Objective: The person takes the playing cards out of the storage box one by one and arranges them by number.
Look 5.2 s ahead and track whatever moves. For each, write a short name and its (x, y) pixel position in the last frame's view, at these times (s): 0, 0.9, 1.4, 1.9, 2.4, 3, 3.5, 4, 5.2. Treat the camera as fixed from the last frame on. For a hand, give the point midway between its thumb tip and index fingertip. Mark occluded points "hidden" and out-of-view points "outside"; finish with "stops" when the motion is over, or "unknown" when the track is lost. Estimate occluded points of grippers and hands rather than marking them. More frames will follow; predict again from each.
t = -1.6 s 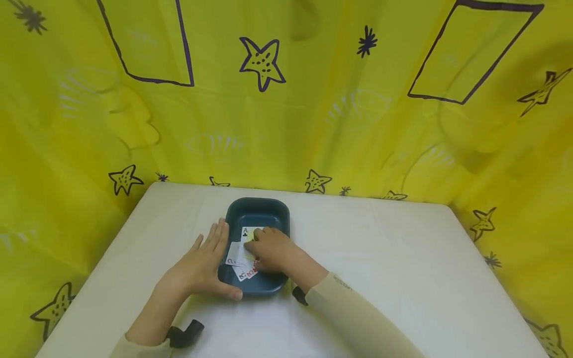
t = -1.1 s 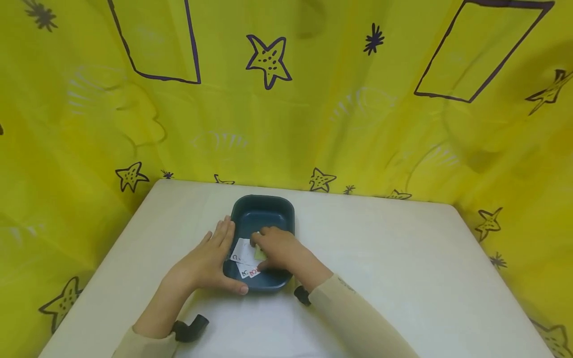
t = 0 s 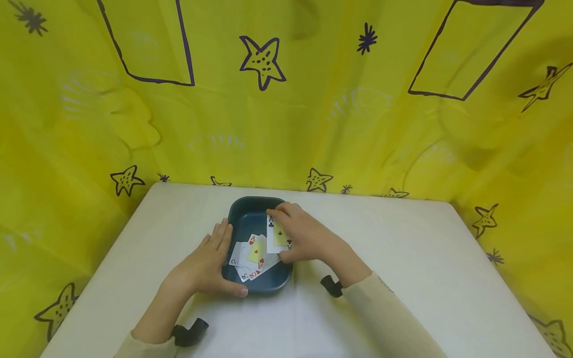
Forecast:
black ace playing card: (279, 234) (310, 222) stops
ace of hearts card: (256, 252) (256, 252) (256, 252) (256, 252) (257, 252) (258, 255) (259, 246) (290, 237) (338, 228)
right hand: (278, 232) (310, 221) (310, 218) (284, 222) (257, 251) (258, 258) (258, 246) (291, 236) (341, 227)

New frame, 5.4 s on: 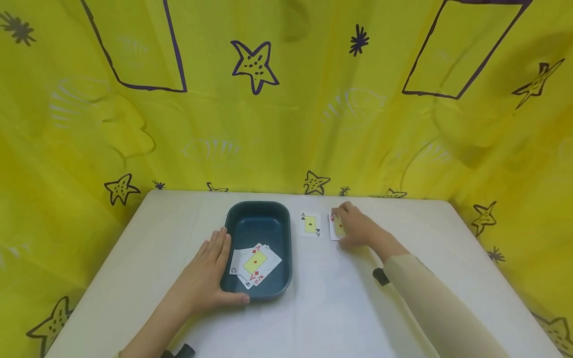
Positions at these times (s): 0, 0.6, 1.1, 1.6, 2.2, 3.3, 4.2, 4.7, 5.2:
ace of diamonds card: (255, 262) (255, 262) (255, 262) (254, 265) (253, 265) (255, 265) (253, 254) (280, 235) (312, 230)
right hand: (341, 226) (325, 225) (279, 248) (250, 265) (252, 269) (251, 270) (254, 250) (281, 234) (312, 229)

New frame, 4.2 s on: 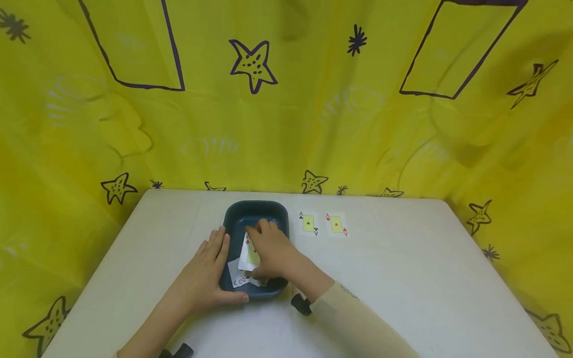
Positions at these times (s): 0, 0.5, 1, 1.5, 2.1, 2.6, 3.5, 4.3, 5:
ace of diamonds card: (252, 254) (279, 234) (310, 229) (337, 228) (356, 224) (362, 224) hidden (368, 225) (368, 225)
right hand: (252, 250) (279, 233) (310, 228) (339, 226) (357, 222) (364, 222) (360, 223) (299, 229) (250, 257)

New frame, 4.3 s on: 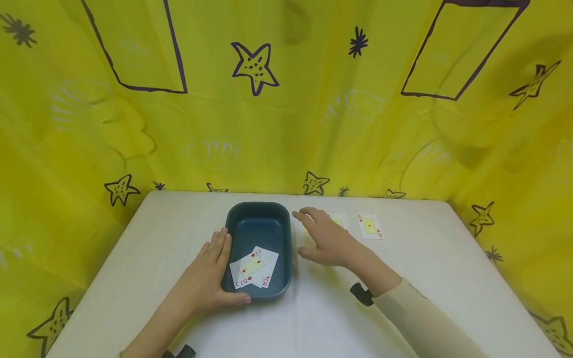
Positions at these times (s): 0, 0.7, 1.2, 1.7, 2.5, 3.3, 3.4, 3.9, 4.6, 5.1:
two of diamonds card: (252, 267) (252, 267) (247, 266) (250, 267) (252, 265) (264, 252) (274, 252) (310, 256) (319, 264) (317, 263)
right hand: (300, 231) (252, 259) (250, 279) (252, 265) (251, 262) (264, 249) (272, 251) (310, 255) (321, 264) (317, 262)

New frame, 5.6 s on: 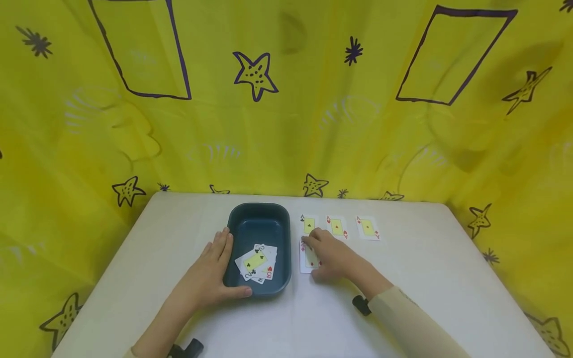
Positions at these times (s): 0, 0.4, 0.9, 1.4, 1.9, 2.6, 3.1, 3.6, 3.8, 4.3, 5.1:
black two playing card: (255, 262) (255, 262) (255, 262) (255, 262) (252, 260) (251, 262) (253, 263) (254, 258) (257, 253) (283, 243) (325, 251)
right hand: (310, 256) (310, 251) (285, 251) (259, 262) (250, 275) (249, 263) (253, 266) (251, 258) (253, 253) (278, 242) (321, 249)

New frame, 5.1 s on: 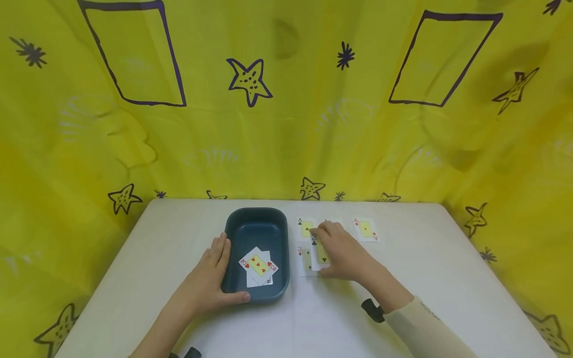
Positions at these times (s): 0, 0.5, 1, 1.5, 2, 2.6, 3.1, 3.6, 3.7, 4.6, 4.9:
black two playing card: (322, 254) (337, 257) (341, 261) (341, 261) (341, 261) (341, 261) (341, 261) (341, 261) (341, 261) hidden hidden
three of hearts card: (258, 265) (258, 265) (258, 265) (258, 265) (258, 265) (256, 266) (257, 269) (256, 269) (256, 269) (293, 258) (305, 269)
right hand: (319, 252) (334, 258) (340, 260) (328, 257) (281, 252) (260, 270) (260, 271) (257, 272) (255, 269) (288, 258) (300, 270)

